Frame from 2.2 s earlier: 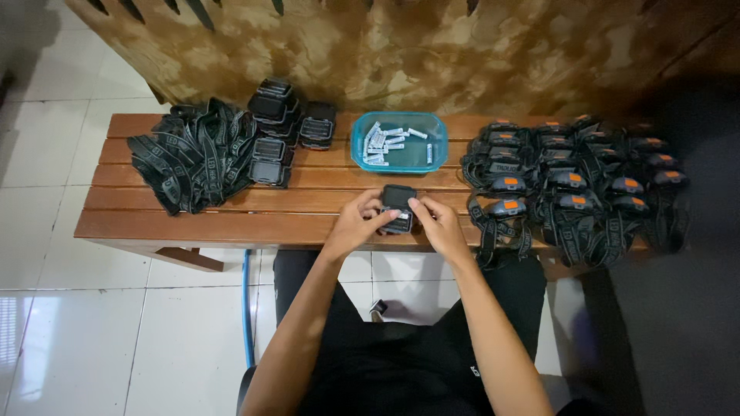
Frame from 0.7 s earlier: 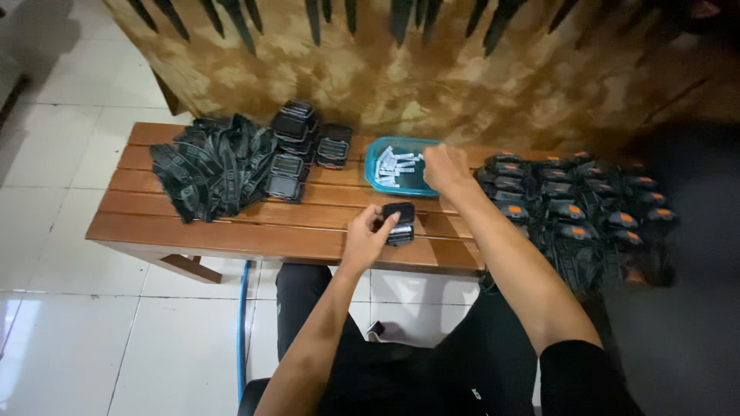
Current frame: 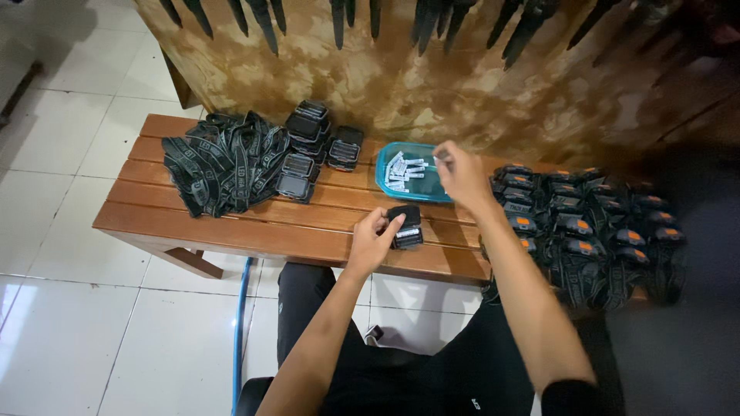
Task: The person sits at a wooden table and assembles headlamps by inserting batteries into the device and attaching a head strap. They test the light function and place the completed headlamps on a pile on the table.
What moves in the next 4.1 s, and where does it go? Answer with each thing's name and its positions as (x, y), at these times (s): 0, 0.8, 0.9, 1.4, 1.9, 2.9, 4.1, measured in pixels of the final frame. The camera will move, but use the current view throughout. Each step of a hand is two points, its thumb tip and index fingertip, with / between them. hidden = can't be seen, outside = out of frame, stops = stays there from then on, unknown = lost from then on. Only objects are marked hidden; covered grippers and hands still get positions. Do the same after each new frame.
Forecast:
white AAA battery: (441, 161) (422, 229) (418, 227) (413, 228) (408, 230) stops
left hand: (399, 219)/(396, 225) (399, 218)/(400, 211) (401, 218)/(402, 211) (410, 229)/(404, 206) (411, 235)/(408, 211) (412, 229)/(412, 212) (408, 224)/(415, 215)
right hand: (437, 164)/(433, 153) (433, 229)/(429, 220) (428, 226)/(426, 217) (421, 231)/(425, 224) (418, 235)/(424, 228) stops

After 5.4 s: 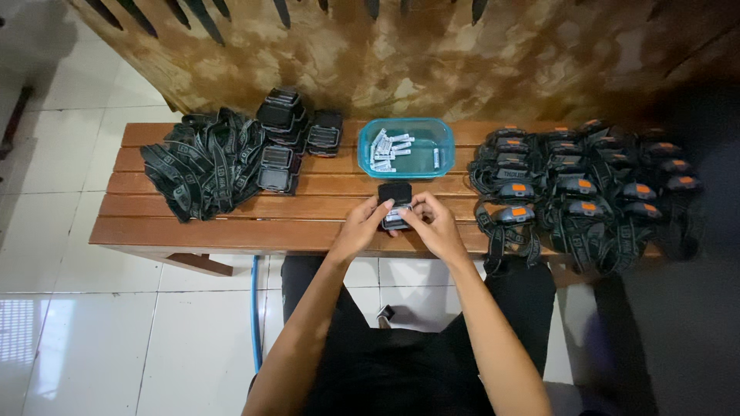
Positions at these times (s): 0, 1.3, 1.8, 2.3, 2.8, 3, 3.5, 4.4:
black headlamp with orange button: (395, 206) (371, 198) (372, 199) (378, 202) (382, 204) stops
white AAA battery: (397, 211) (378, 197) (380, 199) (383, 199) (388, 200) stops
white AAA battery: (394, 217) (383, 199) (384, 202) (388, 200) (393, 200) (391, 199) (393, 201) (395, 203)
white AAA battery: hidden hidden (413, 147) (412, 206) (402, 213) (399, 212) (398, 204) (401, 203)
left hand: (394, 204)/(403, 197) (386, 199)/(375, 206) (386, 198)/(378, 203) (390, 204)/(380, 194) (393, 204)/(388, 186) (392, 200)/(388, 189) (395, 200)/(388, 199) (396, 206)/(390, 195)
right hand: (401, 212)/(408, 209) (420, 173)/(418, 172) (415, 148)/(415, 138) (414, 207)/(423, 197) (403, 218)/(409, 214) (395, 220)/(398, 217) (399, 217)/(393, 207) (399, 211)/(402, 189)

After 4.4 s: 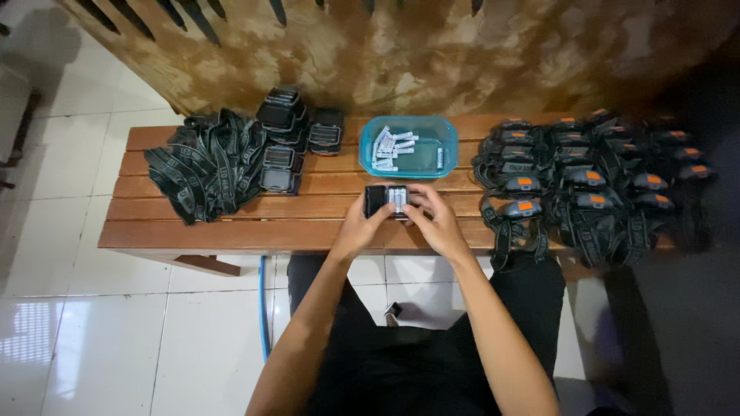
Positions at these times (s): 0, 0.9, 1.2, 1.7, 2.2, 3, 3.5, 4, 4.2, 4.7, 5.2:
black headlamp with orange button: (386, 201) (390, 207) (390, 207) (393, 207) (394, 208) (401, 204) (404, 205) (406, 204) (407, 205) (405, 205) (416, 207)
left hand: (399, 203)/(392, 191) (385, 197)/(391, 200) (383, 197)/(392, 194) (385, 197)/(393, 197) (388, 198)/(396, 194) (394, 203)/(385, 184) (399, 204)/(402, 190) (401, 208)/(401, 188) (400, 209)/(399, 189) (401, 209)/(400, 191) (411, 218)/(403, 190)
right hand: (402, 208)/(404, 186) (400, 211)/(406, 194) (405, 211)/(406, 192) (409, 211)/(408, 192) (407, 211)/(405, 189) (399, 222)/(412, 191) (408, 214)/(409, 194) (408, 214)/(413, 197) (409, 214)/(413, 199) (409, 213)/(412, 200) (417, 205)/(416, 192)

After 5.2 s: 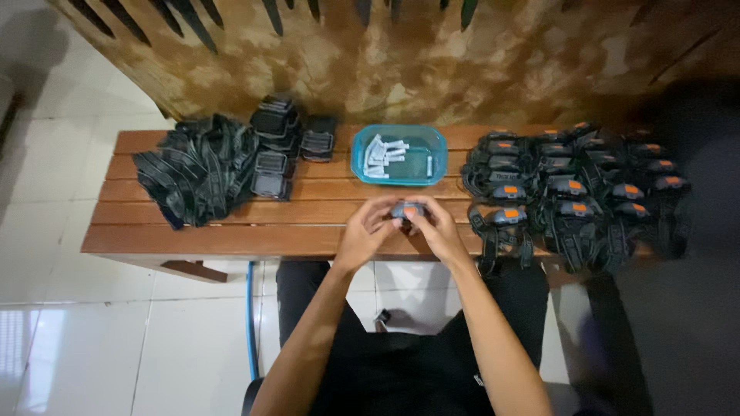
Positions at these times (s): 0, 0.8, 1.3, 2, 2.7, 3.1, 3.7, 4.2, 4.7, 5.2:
black headlamp with orange button: (407, 213) (393, 210) (390, 218) (389, 221) (389, 222) (395, 220) (406, 211) (411, 211) stops
left hand: (402, 223)/(394, 195) (399, 217)/(389, 196) (394, 216)/(387, 193) (397, 214)/(394, 197) (393, 210)/(394, 192) (398, 213)/(395, 194) (403, 218)/(399, 195) (408, 226)/(401, 202) stops
right hand: (409, 211)/(407, 197) (406, 215)/(405, 206) (403, 221)/(403, 221) (403, 225)/(404, 218) (404, 219)/(405, 218) (402, 224)/(406, 209) (405, 217)/(412, 192) (415, 210)/(408, 200) (412, 217)/(406, 203) (415, 216)/(408, 204)

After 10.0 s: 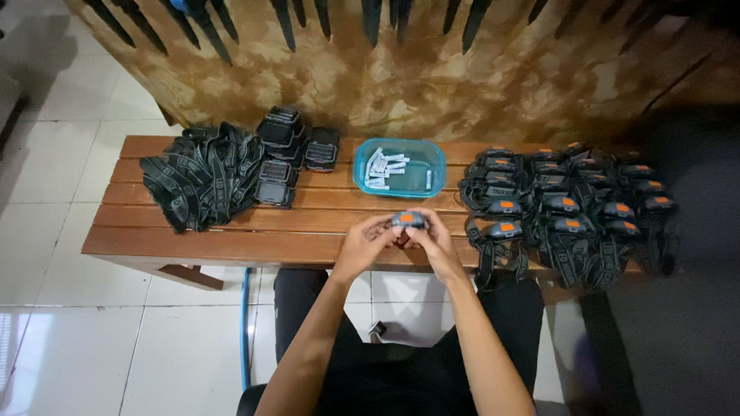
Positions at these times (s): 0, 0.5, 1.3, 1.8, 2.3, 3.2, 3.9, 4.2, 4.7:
black head strap with grey lettering: hidden hidden hidden hidden (204, 197) (396, 276) (398, 273) (410, 271) (409, 292)
left hand: (400, 231)/(396, 214) (403, 235)/(398, 213) (380, 217)/(386, 209) (298, 219)/(303, 209) (221, 196)/(206, 193) (396, 245)/(411, 238) (375, 260)/(378, 239) (385, 256)/(386, 241) (416, 307)/(420, 274)
right hand: (410, 228)/(410, 209) (411, 221)/(416, 209) (408, 220)/(413, 220) (428, 220)/(426, 219) (424, 224)/(423, 222) (383, 296)/(392, 234) (423, 305)/(422, 273) (430, 291)/(435, 272) (434, 299)/(437, 281)

